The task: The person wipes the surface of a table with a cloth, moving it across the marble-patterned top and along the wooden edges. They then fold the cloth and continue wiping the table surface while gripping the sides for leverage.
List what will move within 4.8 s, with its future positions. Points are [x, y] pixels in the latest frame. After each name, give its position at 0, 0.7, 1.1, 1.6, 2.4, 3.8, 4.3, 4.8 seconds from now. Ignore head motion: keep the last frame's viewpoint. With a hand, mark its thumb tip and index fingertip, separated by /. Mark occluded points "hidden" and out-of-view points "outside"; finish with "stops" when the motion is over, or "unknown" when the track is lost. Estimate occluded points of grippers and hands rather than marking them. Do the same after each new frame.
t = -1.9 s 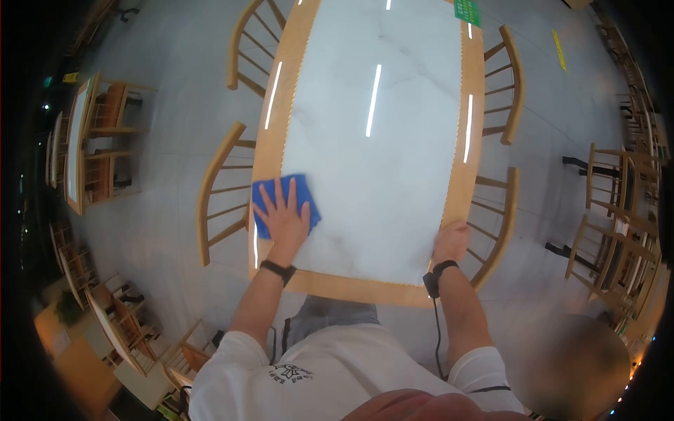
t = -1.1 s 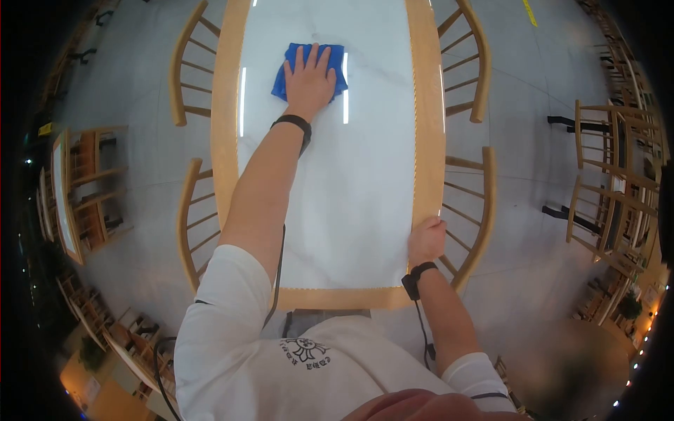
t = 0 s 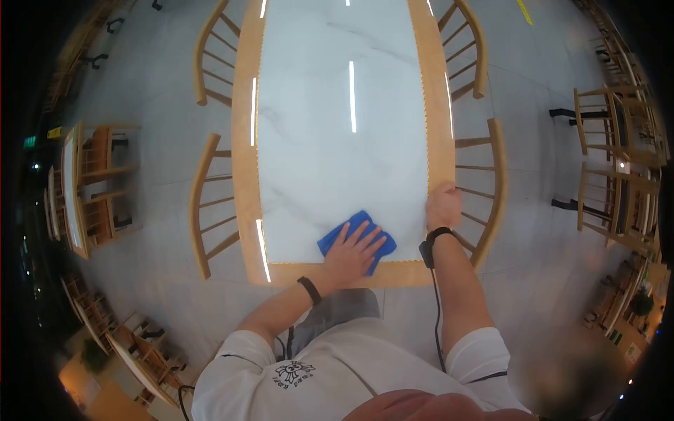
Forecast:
blue cleaning cloth: [357, 242] [385, 71] [381, 71] [299, 228] [256, 155] [256, 173] [275, 264] [288, 174]
left hand: [372, 259]/[384, 238] [404, 79]/[407, 59] [400, 76]/[400, 56] [319, 231]/[313, 208] [273, 149]/[260, 129] [272, 170]/[262, 148] [293, 264]/[277, 244] unknown

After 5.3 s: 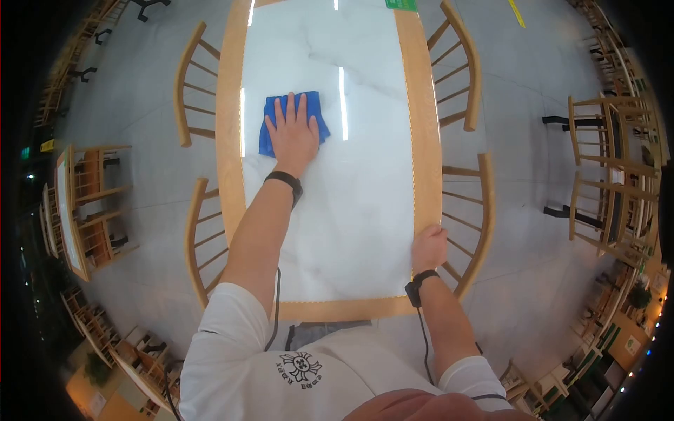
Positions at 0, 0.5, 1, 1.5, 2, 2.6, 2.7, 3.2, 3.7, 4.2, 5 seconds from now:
blue cleaning cloth: [293, 123] [290, 99] [285, 197] [281, 304] [281, 256] [293, 123] [293, 110] [365, 103] [365, 226] [348, 293] [416, 130]
left hand: [312, 119]/[302, 96] [310, 96]/[300, 74] [308, 198]/[299, 173] [299, 306]/[289, 288] [298, 253]/[286, 233] [309, 117]/[298, 95] [309, 102]/[298, 82] [387, 105]/[383, 82] [384, 240]/[392, 218] [364, 307]/[374, 289] [436, 141]/[441, 118]

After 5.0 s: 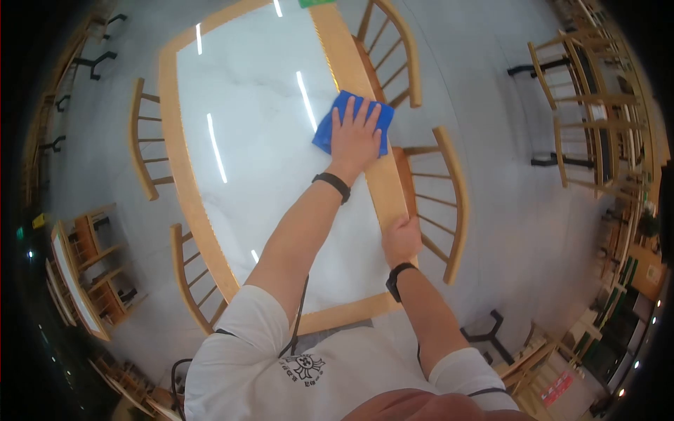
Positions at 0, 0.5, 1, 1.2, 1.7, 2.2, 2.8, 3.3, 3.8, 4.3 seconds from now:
blue cleaning cloth: [354, 124] [328, 170] [299, 289] [290, 311] [252, 260] [228, 191] [223, 170] [246, 266] [262, 323] [222, 274]
left hand: [378, 130]/[378, 104] [353, 179]/[350, 151] [321, 292]/[314, 272] [310, 312]/[300, 295] [272, 255]/[256, 236] [247, 182]/[232, 162] [242, 161]/[226, 142] [266, 263]/[250, 244] [280, 321]/[265, 307] [238, 267]/[219, 253]

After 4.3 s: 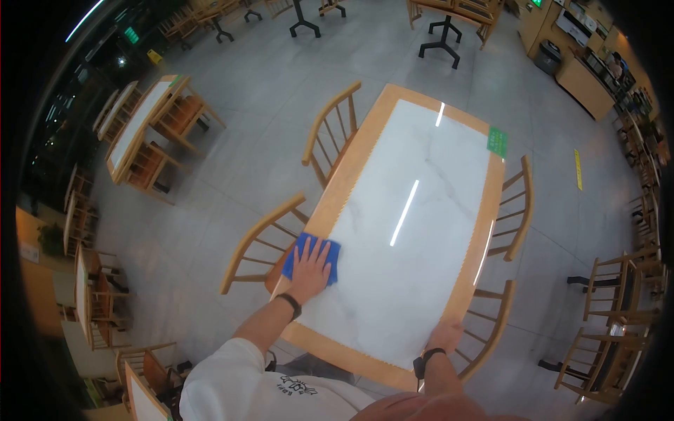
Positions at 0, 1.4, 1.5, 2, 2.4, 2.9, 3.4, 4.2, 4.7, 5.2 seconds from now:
blue cleaning cloth: [312, 259] [330, 230] [320, 250] [285, 316] [292, 296] [338, 215] [348, 190] [291, 289] [284, 314] [352, 220]
left hand: [328, 266]/[327, 245] [347, 236]/[345, 215] [337, 257]/[336, 236] [302, 327]/[299, 306] [309, 305]/[307, 284] [353, 221]/[352, 201] [362, 193]/[361, 174] [307, 298]/[305, 276] [297, 321]/[293, 301] [366, 224]/[367, 203]

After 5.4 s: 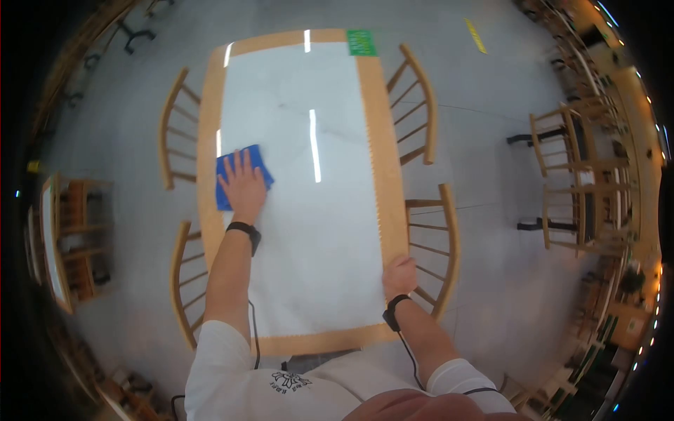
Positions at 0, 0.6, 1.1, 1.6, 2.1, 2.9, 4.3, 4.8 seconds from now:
blue cleaning cloth: [243, 177] [250, 148] [274, 250] [298, 331] [293, 229] [297, 145] [331, 313] [370, 177]
left hand: [257, 169]/[245, 150] [262, 141]/[253, 123] [295, 254]/[287, 231] [317, 339]/[314, 321] [311, 231]/[309, 208] [319, 148]/[314, 126] [348, 326]/[356, 308] [388, 186]/[393, 165]

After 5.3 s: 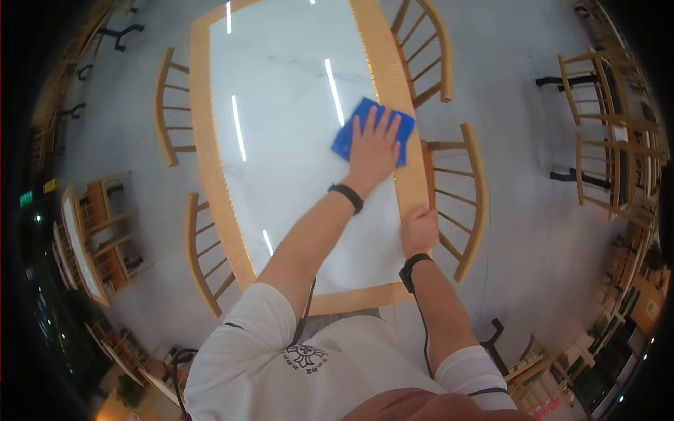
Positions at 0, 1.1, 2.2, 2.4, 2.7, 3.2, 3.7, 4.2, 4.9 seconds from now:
blue cleaning cloth: [373, 133] [347, 253] [275, 109] [272, 140] [273, 230] [291, 298] [260, 215] [251, 120] [257, 161]
left hand: [398, 143]/[398, 117] [373, 268]/[376, 242] [300, 99]/[285, 77] [295, 133]/[282, 110] [296, 227]/[283, 204] [312, 296]/[299, 279] [279, 208]/[264, 189] [266, 109]/[254, 90] [278, 152]/[263, 131]

